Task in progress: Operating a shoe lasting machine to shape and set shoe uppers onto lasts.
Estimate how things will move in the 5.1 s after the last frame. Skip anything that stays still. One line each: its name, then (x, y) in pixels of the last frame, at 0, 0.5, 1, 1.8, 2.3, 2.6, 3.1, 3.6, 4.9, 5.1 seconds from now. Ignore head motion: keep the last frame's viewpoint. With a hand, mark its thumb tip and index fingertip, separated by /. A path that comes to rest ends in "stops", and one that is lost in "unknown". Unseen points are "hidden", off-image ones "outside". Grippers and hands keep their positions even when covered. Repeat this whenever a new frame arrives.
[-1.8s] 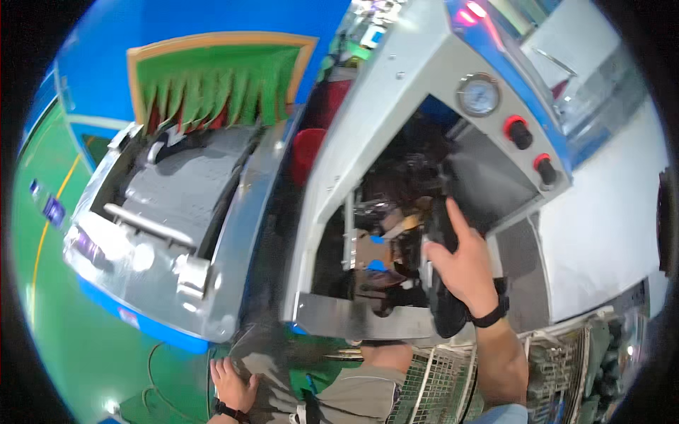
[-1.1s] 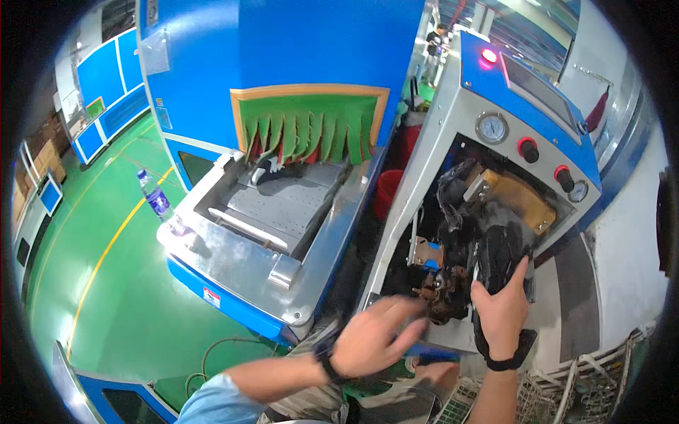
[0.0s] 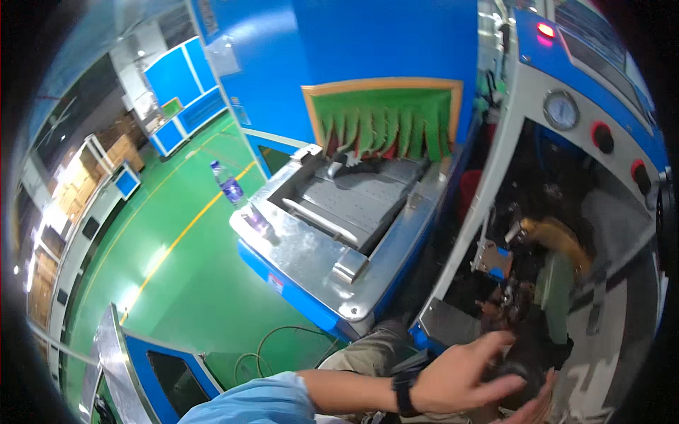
black sneaker with white trim: (520, 371) (426, 405) (409, 415) outside (371, 230) (266, 213) stops
green plastic shoe last: (555, 291) (518, 315) outside hidden hidden hidden hidden hidden hidden hidden
black sneaker with white trim: (351, 165) (351, 165) (351, 165) (351, 165) (351, 165) (351, 165) (344, 166) (445, 360) (557, 302) (556, 303)
left hand: (510, 369)/(509, 340) (432, 394)/(422, 396) (398, 406)/(401, 399) outside (304, 238)/(309, 226) (262, 222)/(253, 217) (342, 182)/(327, 181) (381, 400)/(389, 395) (484, 321)/(486, 332) (484, 322)/(487, 332)
right hand: (494, 388)/(551, 378) (542, 363)/(545, 337) outside unknown

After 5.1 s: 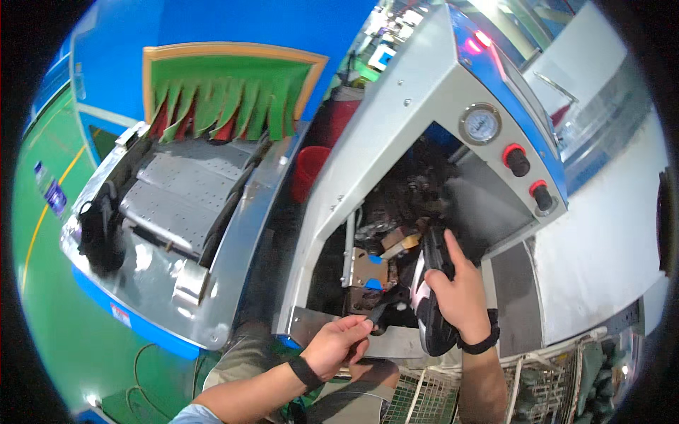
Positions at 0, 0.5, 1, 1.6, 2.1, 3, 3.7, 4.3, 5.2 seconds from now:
black sneaker with white trim: (434, 288) (445, 317) (355, 414) (249, 353) (148, 244) hidden hidden hidden hidden
green plastic shoe last: hidden (435, 267) (431, 312) (547, 393) hidden hidden hidden hidden hidden
black sneaker with white trim: hidden hidden hidden hidden (219, 149) (219, 149) (219, 149) (210, 258) (366, 411)
left hand: (369, 322)/(374, 331) (372, 377)/(375, 374) (339, 419)/(335, 401) (255, 407)/(260, 386) (122, 284)/(116, 263) unknown
right hand: (433, 274)/(449, 234) (430, 343)/(478, 311) (441, 333)/(421, 310) (536, 409)/(539, 398) (530, 402)/(529, 389) (314, 362)/(310, 361) (378, 398)/(374, 401) (334, 403)/(343, 376) (364, 419)/(393, 386)

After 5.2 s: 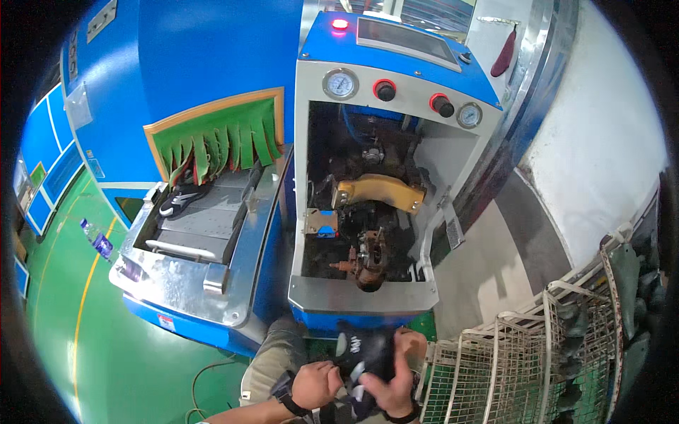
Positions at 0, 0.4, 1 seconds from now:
black sneaker with white trim: (364, 363) (420, 256) (404, 232)
left hand: (341, 371)/(336, 372) (347, 347)/(343, 358) (335, 361)/(336, 367)
right hand: (366, 374)/(391, 336) (415, 255)/(434, 205) (381, 206)/(399, 175)

